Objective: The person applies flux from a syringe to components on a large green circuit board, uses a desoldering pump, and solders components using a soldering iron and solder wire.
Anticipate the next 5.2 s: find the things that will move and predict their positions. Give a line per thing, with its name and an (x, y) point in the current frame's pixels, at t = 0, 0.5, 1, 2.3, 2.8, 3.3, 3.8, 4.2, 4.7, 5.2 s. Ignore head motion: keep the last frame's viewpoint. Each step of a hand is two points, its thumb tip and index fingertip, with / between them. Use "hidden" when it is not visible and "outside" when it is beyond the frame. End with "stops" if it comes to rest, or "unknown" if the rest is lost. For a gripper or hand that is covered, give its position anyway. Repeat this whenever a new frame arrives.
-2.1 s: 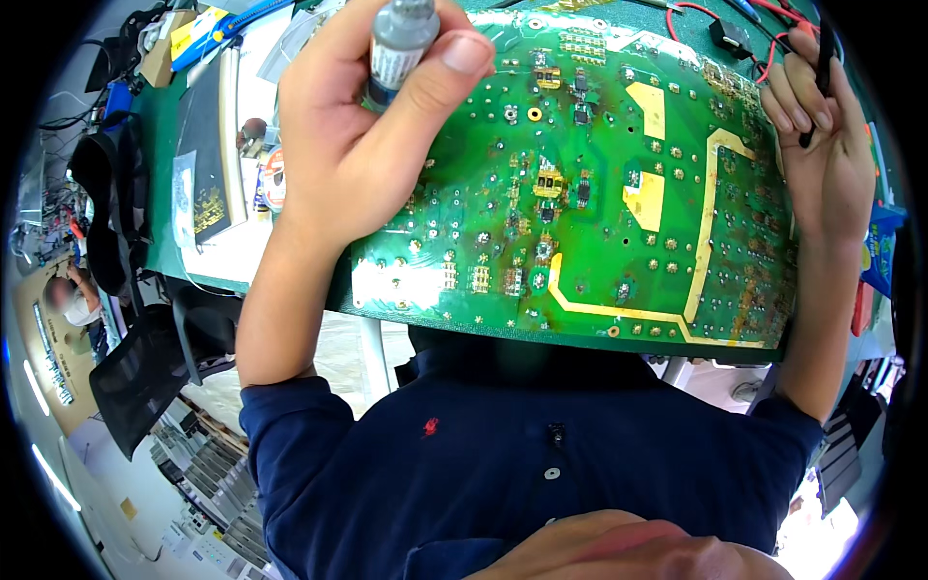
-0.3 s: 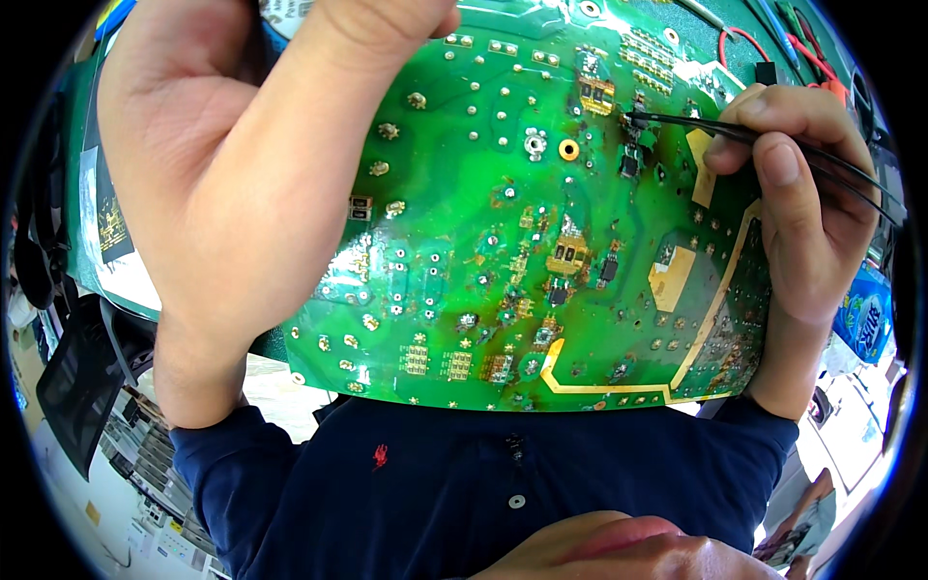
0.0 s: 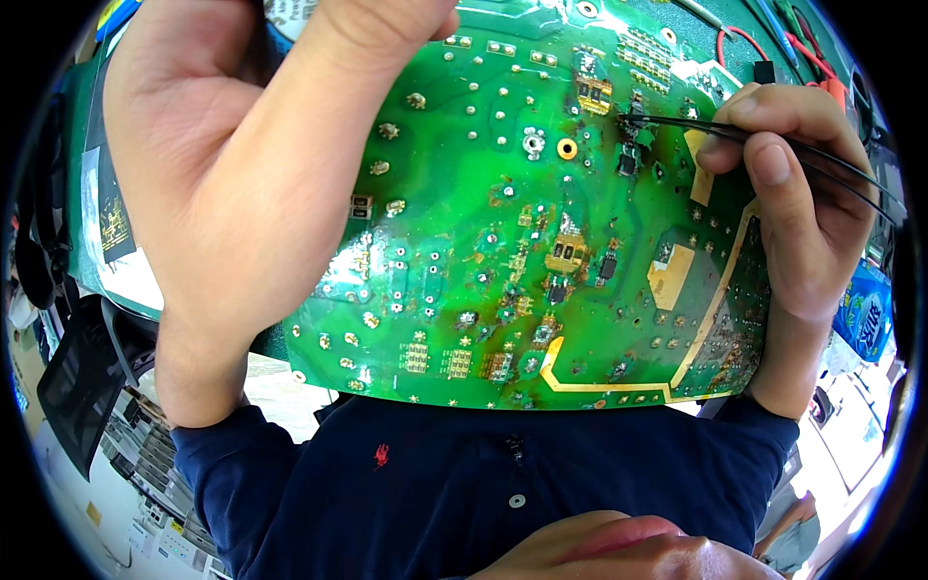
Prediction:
gray solder paste syringe: (287, 17) (289, 6) outside outside outside outside outside outside (297, 17) (345, 42)
black tweezers: (766, 141) (796, 139) (783, 138) hidden (812, 47) (808, 55) (807, 100) (784, 80) (855, 154) (798, 118)
right hand: (766, 151)/(744, 113) (801, 145)/(770, 106) (782, 134)/(761, 107) unknown

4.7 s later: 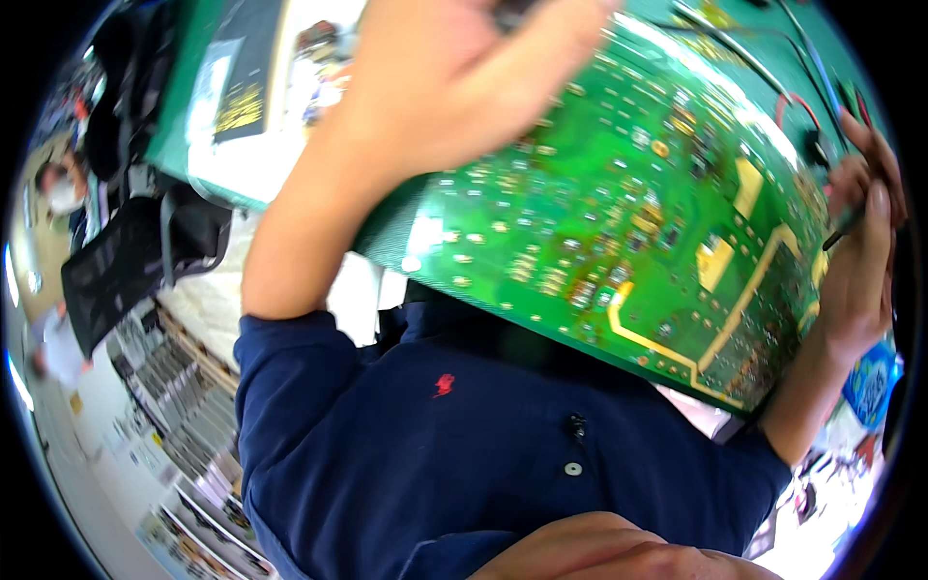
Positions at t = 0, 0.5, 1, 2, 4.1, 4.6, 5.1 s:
gray solder paste syringe: (513, 12) (549, 44) (632, 152) (633, 190) stops
black tweezers: (861, 206) (816, 171) (758, 138) stops
left hand: outside (620, 87)/(622, 62) (654, 152)/(691, 133) (664, 159)/(717, 162) (680, 161)/(724, 154) (684, 162)/(725, 150) (688, 165)/(730, 150)
right hand: (877, 189)/(859, 121) (807, 167)/(801, 134) (730, 168)/(724, 147) (729, 186)/(724, 157) stops

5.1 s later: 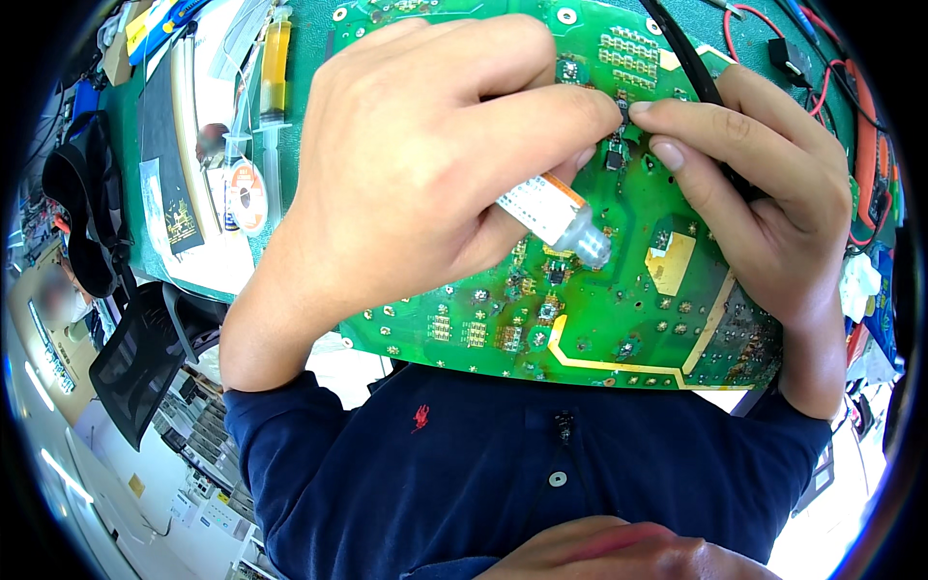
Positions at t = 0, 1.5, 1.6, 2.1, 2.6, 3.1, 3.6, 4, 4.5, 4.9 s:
gray solder paste syringe: (534, 203) hidden (532, 203) (534, 204) (535, 204) (529, 207) (395, 71) (464, 83) (501, 113) (500, 116)
black tweezers: (699, 80) (697, 82) (694, 82) (694, 81) (696, 82) (714, 76) (837, 95) (724, 103) (703, 133) (699, 135)

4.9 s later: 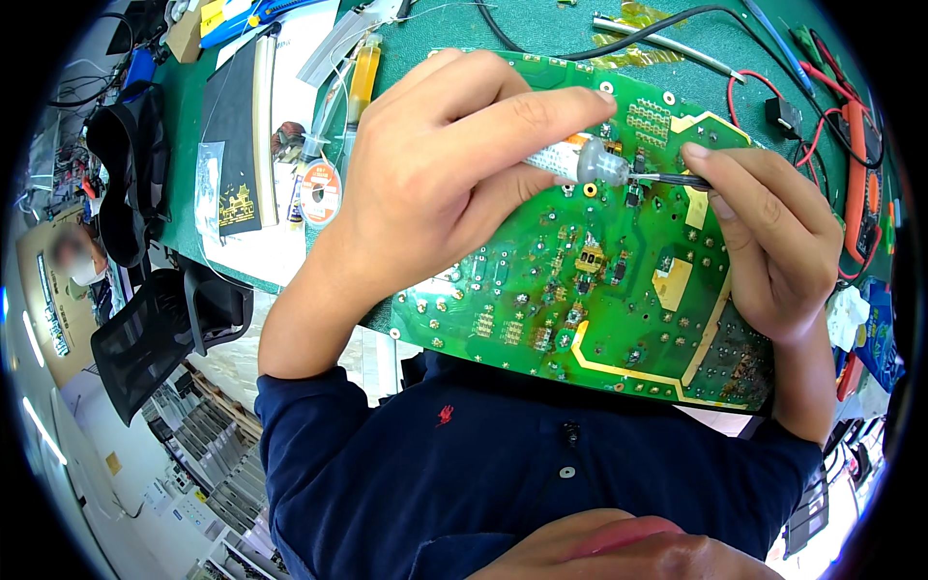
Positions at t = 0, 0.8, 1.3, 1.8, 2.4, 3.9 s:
gray solder paste syringe: (558, 158) (406, 55) (655, 257) (695, 416) (705, 371) (477, 152)
black tweezers: (699, 181) (813, 124) hidden hidden hidden (786, 157)
left hand: (546, 169)/(595, 104) (328, 43)/outside (468, 233)/(699, 105) (679, 541)/(834, 344) (725, 498)/(829, 331) (484, 188)/(483, 98)
right hand: (725, 190)/(700, 148) (836, 137)/(814, 82) unknown

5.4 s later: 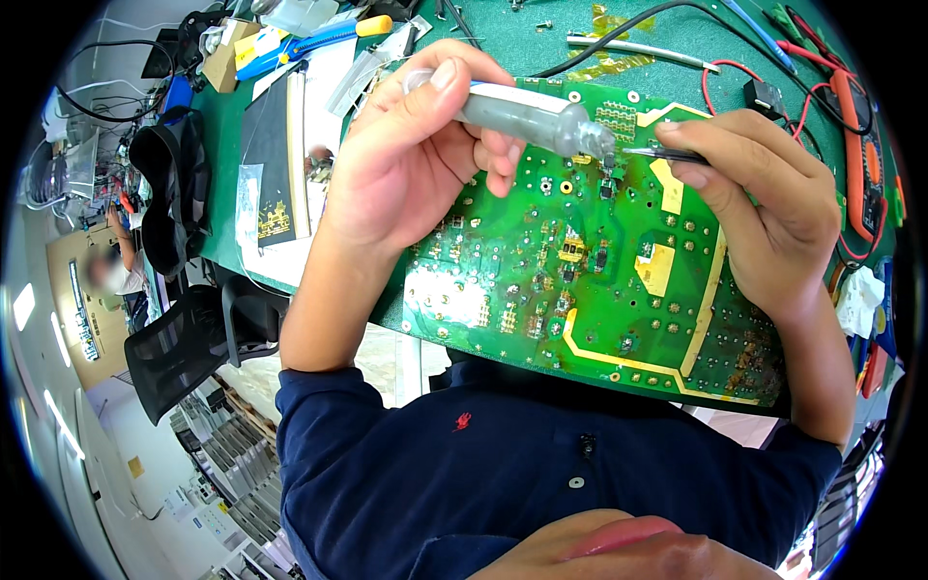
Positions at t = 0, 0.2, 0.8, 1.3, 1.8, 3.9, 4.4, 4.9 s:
black tweezers: (689, 155) (688, 161) (684, 162) (684, 158) (713, 182) (676, 181) stops
left hand: (413, 59)/(495, 71) (416, 61)/(496, 74) (426, 64)/(506, 82) (429, 62)/(505, 82) (322, 10)/(400, 7) unknown
right hand: (686, 168)/(672, 131) (687, 170)/(671, 133) (679, 175)/(665, 132) (682, 172)/(667, 130) (714, 188)/(690, 165) (707, 192)/(686, 164) stops

